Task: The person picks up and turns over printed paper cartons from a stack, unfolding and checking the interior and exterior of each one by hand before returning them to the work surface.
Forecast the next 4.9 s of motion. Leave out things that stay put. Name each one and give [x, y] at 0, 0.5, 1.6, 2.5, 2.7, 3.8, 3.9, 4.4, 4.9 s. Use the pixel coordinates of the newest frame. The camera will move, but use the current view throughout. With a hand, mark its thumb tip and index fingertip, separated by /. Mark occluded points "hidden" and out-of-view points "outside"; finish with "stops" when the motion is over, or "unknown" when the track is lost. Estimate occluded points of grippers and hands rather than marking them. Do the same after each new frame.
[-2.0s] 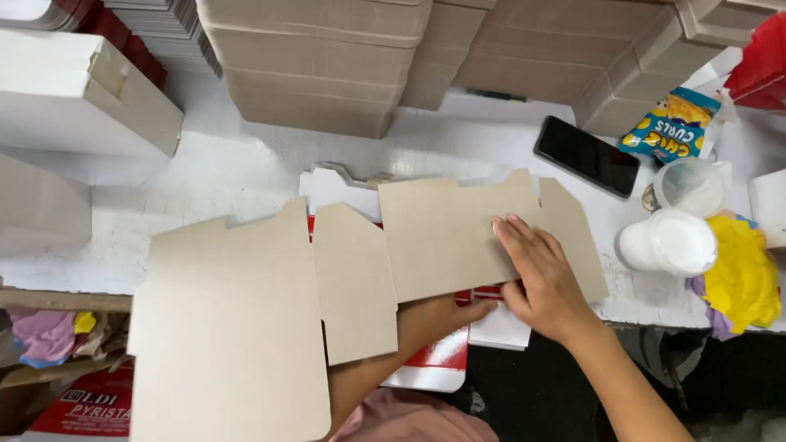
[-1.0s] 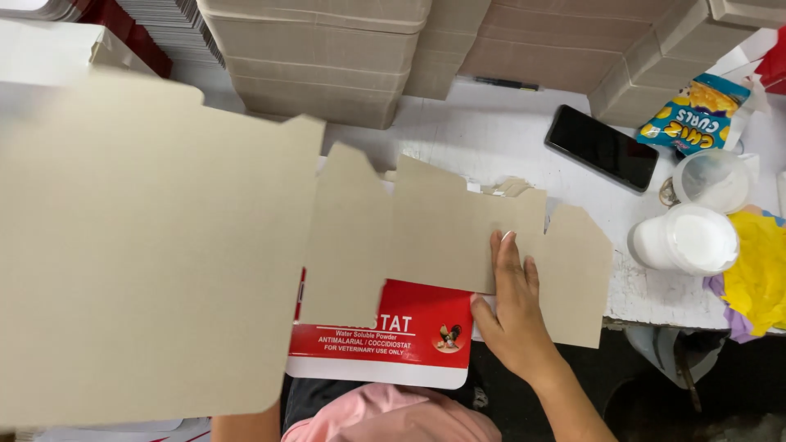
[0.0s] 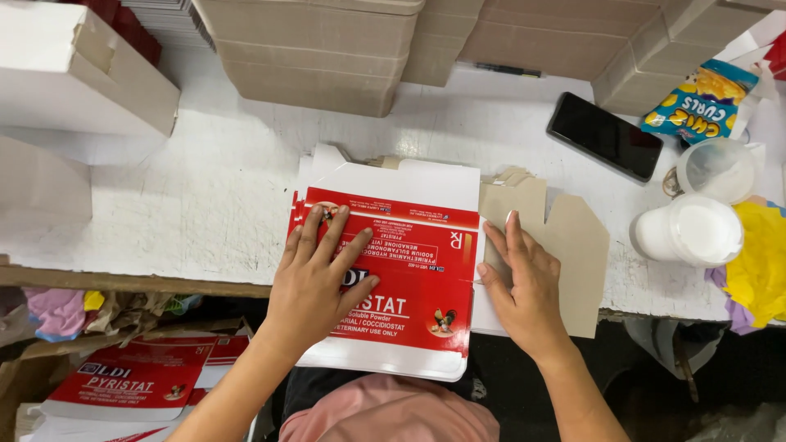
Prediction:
left hand: [374, 280]/[366, 231] [387, 379]/[395, 295] [393, 391]/[392, 307] [395, 392]/[393, 307] [395, 398]/[393, 309] [389, 389]/[392, 309] [383, 384]/[391, 306] [381, 378]/[392, 303] [470, 307]/[462, 257]
right hand: [480, 269]/[514, 211] [478, 274]/[510, 219] [648, 248]/[689, 231] [527, 272]/[516, 250] [498, 260]/[492, 238] [627, 293]/[625, 241] [626, 298]/[634, 237] [489, 278]/[532, 232] [489, 273]/[525, 229]

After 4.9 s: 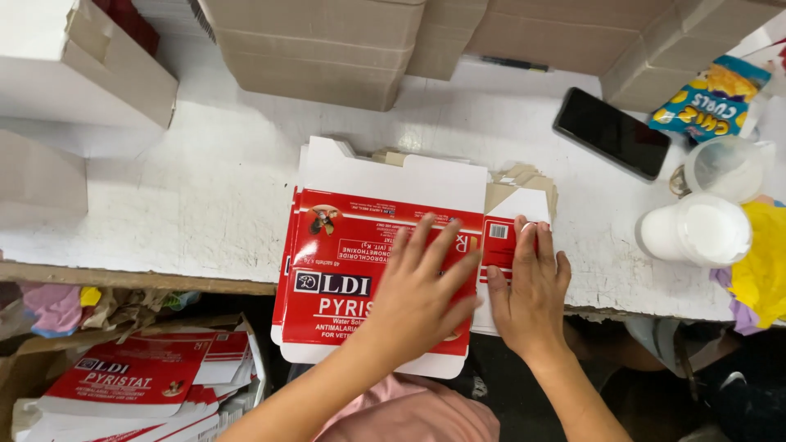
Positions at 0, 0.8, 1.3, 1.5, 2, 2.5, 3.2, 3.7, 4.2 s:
red and white Pyristat carton blank: [418, 264] [412, 258] [413, 263] [394, 306] [443, 337] [421, 311] hidden hidden hidden
red and white Pyristat carton blank: hidden hidden outside [353, 203] [379, 246] [377, 232] [421, 259] [421, 263] [414, 263]
left hand: [476, 303]/[467, 252] [490, 272]/[496, 229] [486, 271]/[492, 229] [485, 277]/[481, 240] [481, 279]/[479, 256] [382, 279]/[372, 252] [379, 279]/[370, 227] [380, 276]/[370, 224] [391, 375]/[407, 290]

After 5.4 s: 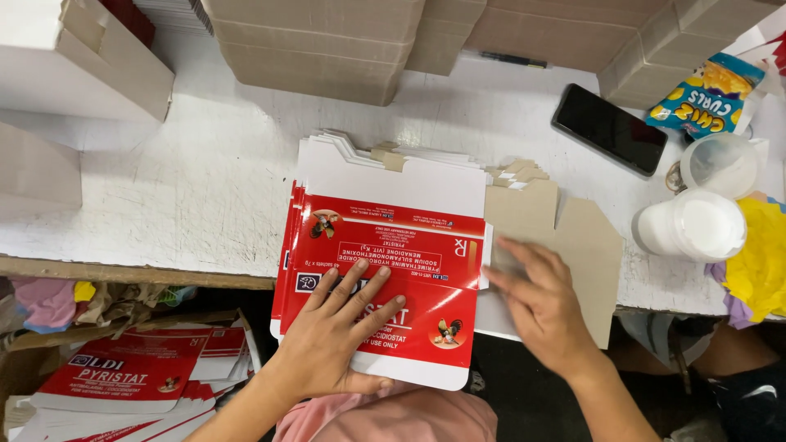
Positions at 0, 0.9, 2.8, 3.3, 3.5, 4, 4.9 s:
red and white Pyristat carton blank: [418, 270] [414, 262] [411, 258] [439, 336] [436, 332] [421, 309] hidden
red and white Pyristat carton blank: hidden hidden hidden [393, 247] [377, 240] [374, 232] [415, 256]
left hand: [397, 387]/[399, 298] [391, 375]/[398, 292] [483, 273]/[483, 222] [475, 270]/[468, 251] [480, 272]/[471, 259] [382, 267]/[379, 252] [372, 274]/[348, 213]
right hand: [511, 291]/[485, 269] [495, 268]/[519, 222] unknown

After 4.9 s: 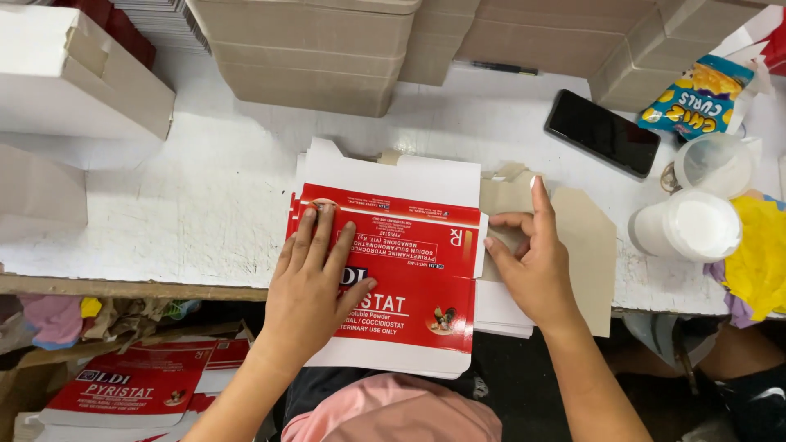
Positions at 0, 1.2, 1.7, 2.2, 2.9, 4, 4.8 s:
left hand: [373, 282]/[349, 224] [405, 384]/[405, 293] [406, 383]/[404, 292] [413, 388]/[403, 295] [416, 390]/[404, 295] [409, 383]/[403, 294] [484, 282]/[486, 233]
right hand: [488, 243]/[540, 180] [662, 246]/[712, 226] [691, 250]/[707, 230] [531, 257]/[521, 233] [508, 246]/[495, 231] [499, 275]/[522, 224] [493, 270]/[520, 223]

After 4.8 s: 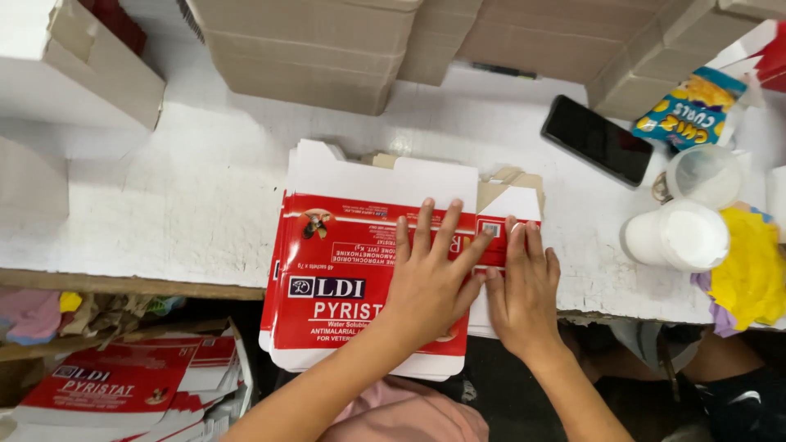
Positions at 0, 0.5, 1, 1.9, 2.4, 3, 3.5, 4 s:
red and white Pyristat carton blank: [405, 264] [410, 265] [404, 260] [431, 340] [401, 315] hidden hidden hidden
red and white Pyristat carton blank: hidden hidden hidden [373, 239] [364, 228] [408, 255] [413, 256] [411, 262]
left hand: [483, 283]/[487, 234] [488, 281]/[489, 231] [486, 279]/[487, 229] [479, 278]/[469, 264] [305, 262]/[300, 247] [355, 279]/[336, 214] [359, 283]/[335, 218] [358, 287]/[339, 225]

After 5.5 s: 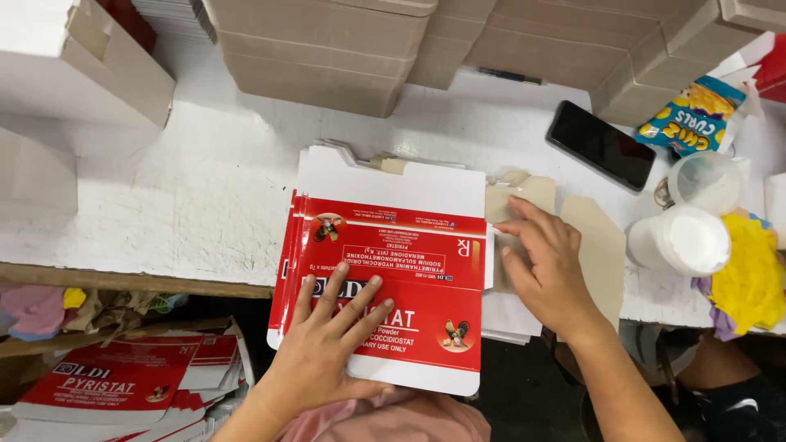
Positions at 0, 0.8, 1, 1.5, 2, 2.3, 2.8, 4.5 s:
left hand: [394, 391]/[386, 299] [396, 391]/[388, 299] [390, 384]/[386, 301] [385, 378]/[382, 301] [392, 379]/[383, 296] [481, 304]/[482, 255] [485, 293]/[485, 247] [487, 296]/[490, 249]
right hand: [506, 256]/[498, 232] [521, 316]/[503, 294] [629, 287]/[626, 243] [497, 279]/[524, 231] [491, 275]/[532, 229] [493, 273]/[532, 227] [492, 259]/[505, 207] [581, 33]/[572, 8]

